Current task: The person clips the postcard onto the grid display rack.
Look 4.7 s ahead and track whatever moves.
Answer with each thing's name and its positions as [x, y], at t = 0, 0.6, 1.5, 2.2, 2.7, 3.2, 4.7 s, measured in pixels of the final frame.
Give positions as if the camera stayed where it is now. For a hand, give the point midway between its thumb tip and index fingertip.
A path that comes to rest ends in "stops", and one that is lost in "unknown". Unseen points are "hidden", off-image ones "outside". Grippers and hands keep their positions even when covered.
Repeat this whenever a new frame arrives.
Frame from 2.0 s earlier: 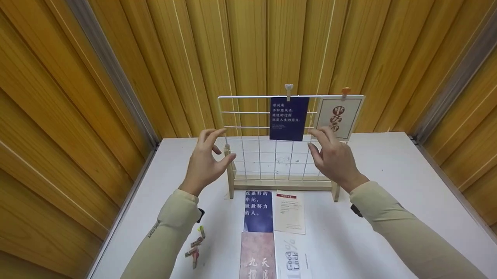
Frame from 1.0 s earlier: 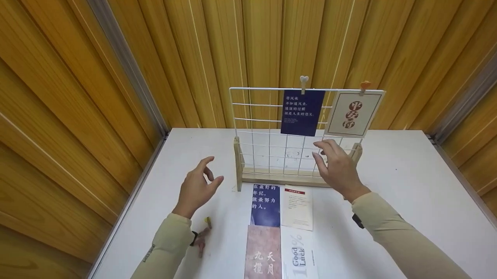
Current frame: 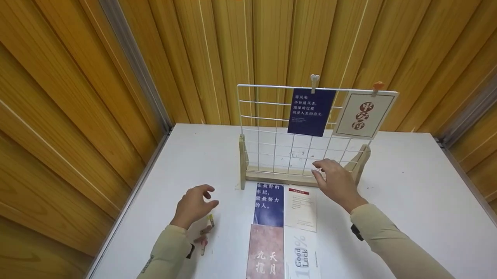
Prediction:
left hand: [220, 199] [218, 209] [215, 215] [214, 221] [215, 221] [216, 221] [218, 216]
right hand: [318, 170] [314, 179] [313, 196] [314, 201] [312, 202] [311, 200] [319, 188]

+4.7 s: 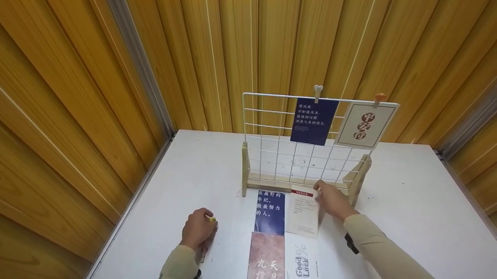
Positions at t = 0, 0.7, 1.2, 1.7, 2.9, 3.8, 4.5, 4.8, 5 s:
cream postcard with red header: [303, 210] [306, 206] [298, 195] [286, 182] [267, 139] [261, 120] stops
wooden clip with yellow heart: [211, 220] [215, 222] [218, 224] [219, 224] [218, 224] [220, 217] [226, 184] [233, 165] [238, 156]
left hand: [219, 223] [221, 224] [222, 222] [223, 221] [221, 221] [224, 214] [232, 182] [238, 164] [242, 154]
right hand: [320, 196] [323, 190] [316, 181] [303, 169] [286, 130] [281, 109] [281, 106] stops

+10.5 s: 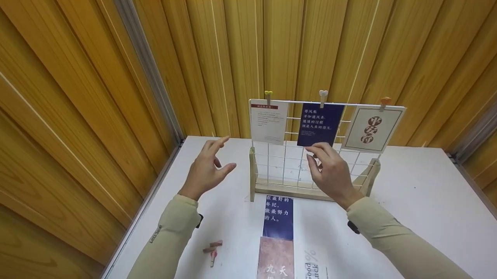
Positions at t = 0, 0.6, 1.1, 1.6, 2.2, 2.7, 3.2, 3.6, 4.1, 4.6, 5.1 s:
white Good Luck postcard: [312, 263] [312, 263] [312, 263] [312, 263] [312, 263] [312, 263] [311, 266] [312, 266] [315, 263] [326, 253] [336, 237]
wooden clip with pink heart: [216, 243] [216, 243] [216, 243] [216, 243] [216, 243] [218, 241] [219, 239] [219, 230] [222, 228] [228, 227] [232, 227]
left hand: [237, 154] [231, 178] [224, 205] [224, 224] [226, 240] [226, 243] [225, 244] [226, 237] [230, 236] [235, 234] [238, 233]
right hand: [312, 155] [314, 173] [318, 187] [323, 204] [322, 242] [321, 253] [321, 257] [322, 256] [323, 254] [337, 239] [348, 226]

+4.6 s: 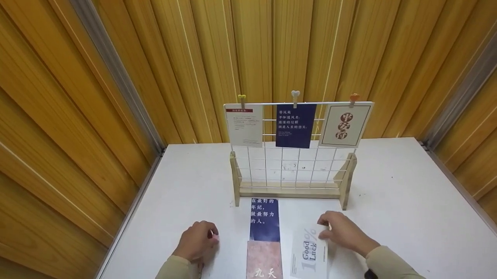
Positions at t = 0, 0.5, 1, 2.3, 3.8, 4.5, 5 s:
white Good Luck postcard: [309, 251] [318, 234] [320, 222] [326, 193] [328, 173] stops
wooden clip with pink heart: [213, 235] [217, 235] [218, 232] [222, 230] [228, 230] [239, 220] [263, 196]
left hand: [222, 241] [224, 240] [224, 237] [229, 235] [235, 234] [245, 225] [269, 202]
right hand: [321, 236] [331, 222] [336, 214] [344, 191] [346, 167] stops

